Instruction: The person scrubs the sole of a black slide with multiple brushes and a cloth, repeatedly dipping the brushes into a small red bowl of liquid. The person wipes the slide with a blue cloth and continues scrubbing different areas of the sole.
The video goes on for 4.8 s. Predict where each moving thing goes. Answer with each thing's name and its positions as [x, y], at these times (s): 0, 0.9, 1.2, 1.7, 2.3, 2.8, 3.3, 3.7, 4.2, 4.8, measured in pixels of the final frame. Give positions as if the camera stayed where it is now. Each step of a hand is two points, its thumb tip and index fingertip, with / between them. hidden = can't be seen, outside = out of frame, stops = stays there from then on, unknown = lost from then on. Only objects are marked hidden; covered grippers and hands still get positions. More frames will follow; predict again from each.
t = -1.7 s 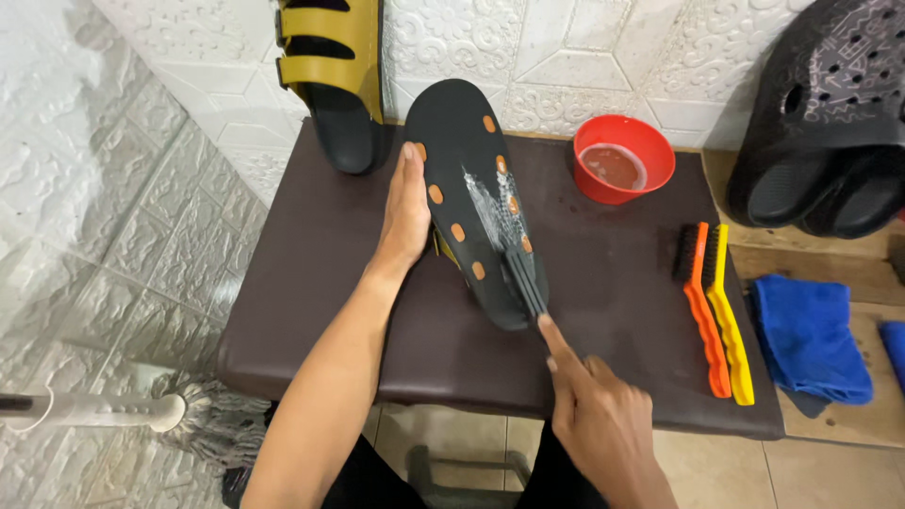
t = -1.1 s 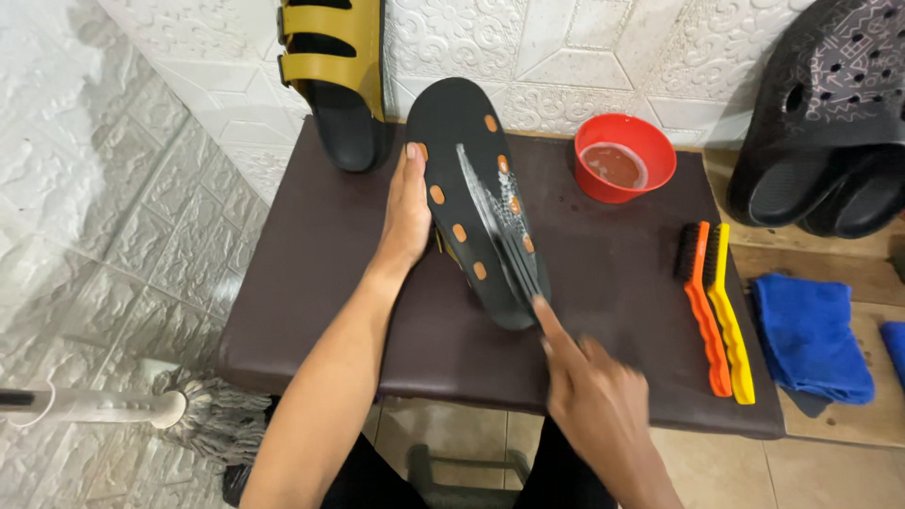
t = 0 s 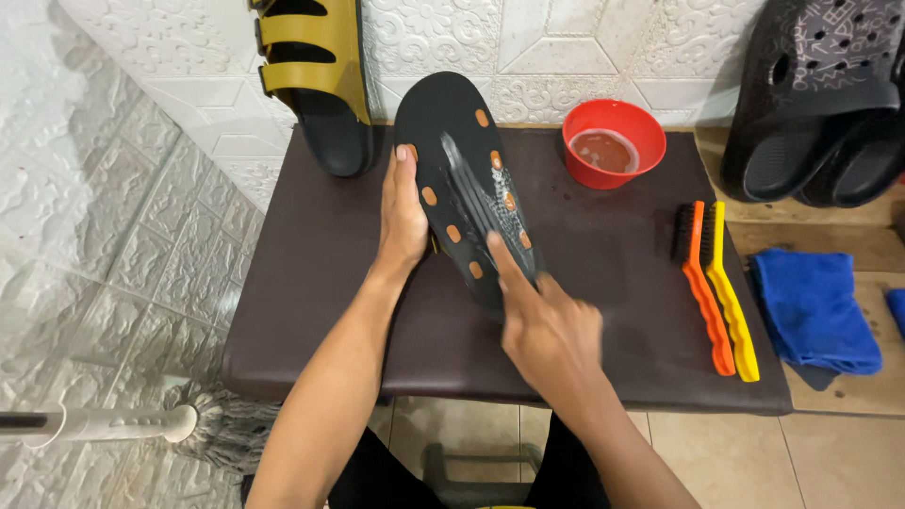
black slide with yellow straps: [464, 194] [473, 203] [472, 202] [475, 205] [474, 202] [471, 200] [467, 206] [466, 205] [463, 145] [580, 169]
black scrub brush: [495, 243] [529, 335] [479, 241] [513, 302] [532, 291] [559, 292] [566, 303] [544, 326] [671, 210] outside
left hand: [402, 149]/[424, 125] [396, 148]/[425, 136] [397, 151]/[434, 136] [399, 150]/[439, 136] [414, 155]/[437, 126] [426, 169]/[439, 159] [412, 170]/[433, 157] [405, 165]/[428, 142] [361, 153]/[396, 130] [459, 227]/[458, 129]
right hand: [519, 293]/[497, 247] [552, 377]/[531, 332] [502, 286]/[484, 240] [534, 344]/[516, 301] [551, 331]/[537, 286] [558, 343]/[561, 290] [561, 353]/[565, 296] [546, 372]/[544, 319] [629, 220]/[616, 246] [781, 81]/[846, 106]

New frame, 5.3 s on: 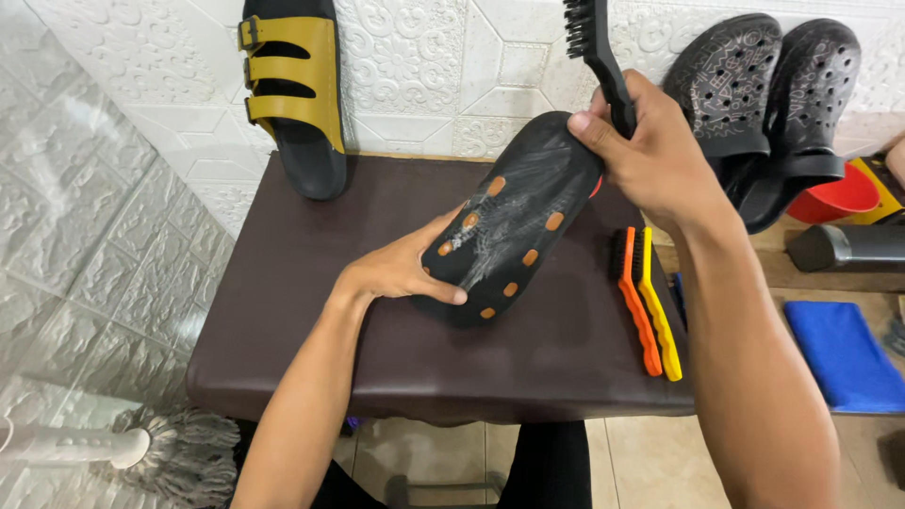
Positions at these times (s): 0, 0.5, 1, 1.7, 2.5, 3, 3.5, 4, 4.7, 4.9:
black slide with yellow straps: [512, 219] [508, 188] [490, 173] [509, 188] [481, 231] [475, 238] [472, 241] [471, 249] stops
black scrub brush: [605, 64] [622, 133] [589, 175] [587, 174] [541, 190] [495, 182] [474, 253] [483, 263] [508, 222] [506, 142]
left hand: [463, 299]/[472, 196] [480, 281]/[464, 171] [481, 268]/[447, 163] [496, 285]/[463, 172] [434, 193]/[465, 198] [440, 195]/[462, 224] [430, 199]/[461, 222] stops
right hand: [575, 116]/[599, 118] [623, 150]/[626, 143] [600, 187]/[596, 185] [597, 198]/[567, 201] [547, 227]/[547, 209] [510, 236]/[492, 187] [495, 310]/[478, 241] [498, 316]/[488, 251] [513, 271]/[505, 221] [510, 194]/[503, 147]

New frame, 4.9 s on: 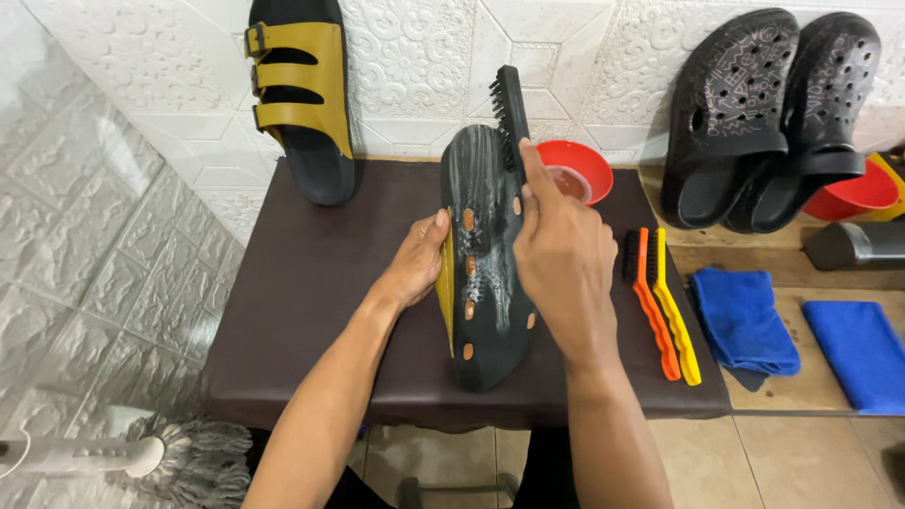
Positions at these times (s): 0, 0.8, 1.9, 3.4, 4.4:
black scrub brush: [525, 148] [532, 176] [533, 223] [536, 197] [547, 283]
right hand: [530, 202]/[521, 154] [537, 225]/[530, 174] [533, 270]/[528, 226] [537, 252]/[535, 205] [545, 324]/[538, 280]

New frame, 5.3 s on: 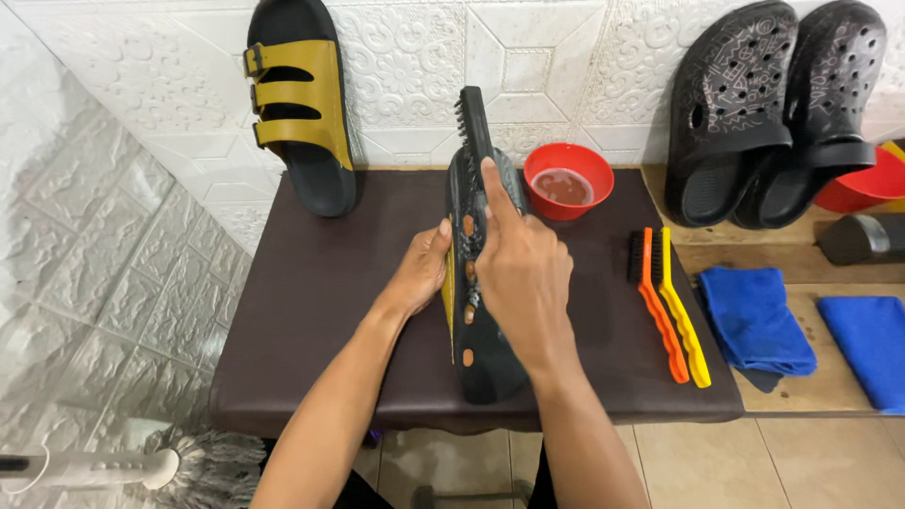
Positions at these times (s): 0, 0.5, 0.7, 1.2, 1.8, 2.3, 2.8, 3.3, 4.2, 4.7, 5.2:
black scrub brush: [488, 167] [503, 186] [502, 211] [488, 204] [517, 173] [533, 215] [553, 267] [560, 326] [521, 173] [506, 238] [480, 313]
right hand: [495, 223]/[488, 171] [508, 247]/[500, 194] [508, 276]/[497, 217] [494, 268]/[491, 210] [523, 236]/[517, 182] [536, 269]/[532, 220] [552, 312]/[549, 259] [563, 370]/[561, 317] [530, 233]/[520, 182] [516, 295]/[505, 235] [504, 365]/[482, 304]

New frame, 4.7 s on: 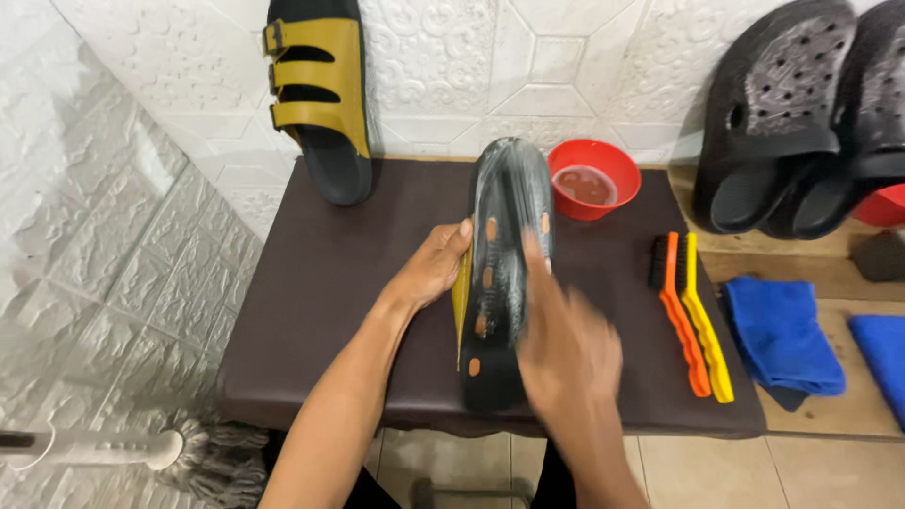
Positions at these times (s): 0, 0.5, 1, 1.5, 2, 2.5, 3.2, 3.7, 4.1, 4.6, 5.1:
black scrub brush: [529, 238] [498, 315] [511, 293] [540, 221] [553, 220] [555, 201] [564, 248] [559, 190] [575, 302] [567, 309] [558, 247]
right hand: [536, 297]/[529, 234] [520, 369]/[501, 305] [529, 363]/[514, 296] [546, 295]/[540, 227] [548, 285]/[552, 225] [558, 260]/[556, 202] [561, 310]/[567, 250] [565, 247]/[558, 190] [572, 349]/[568, 299] [562, 363]/[569, 312] [556, 299]/[556, 252]

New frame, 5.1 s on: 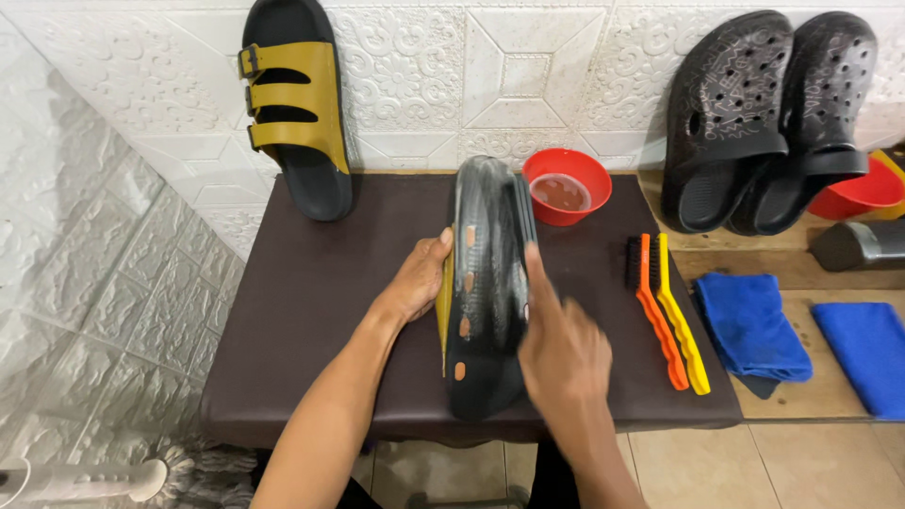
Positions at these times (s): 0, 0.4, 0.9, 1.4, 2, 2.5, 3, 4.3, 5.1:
black scrub brush: [532, 250] [514, 238] [496, 358] [492, 300] [513, 258] [536, 197] [542, 228] [545, 234] [518, 294]
right hand: [533, 301]/[530, 256] [527, 298]/[513, 241] [519, 401]/[497, 345] [519, 364]/[491, 302] [527, 334]/[512, 268] [542, 254]/[538, 201] [542, 287]/[542, 232] [555, 273]/[547, 226] [516, 349]/[519, 297]

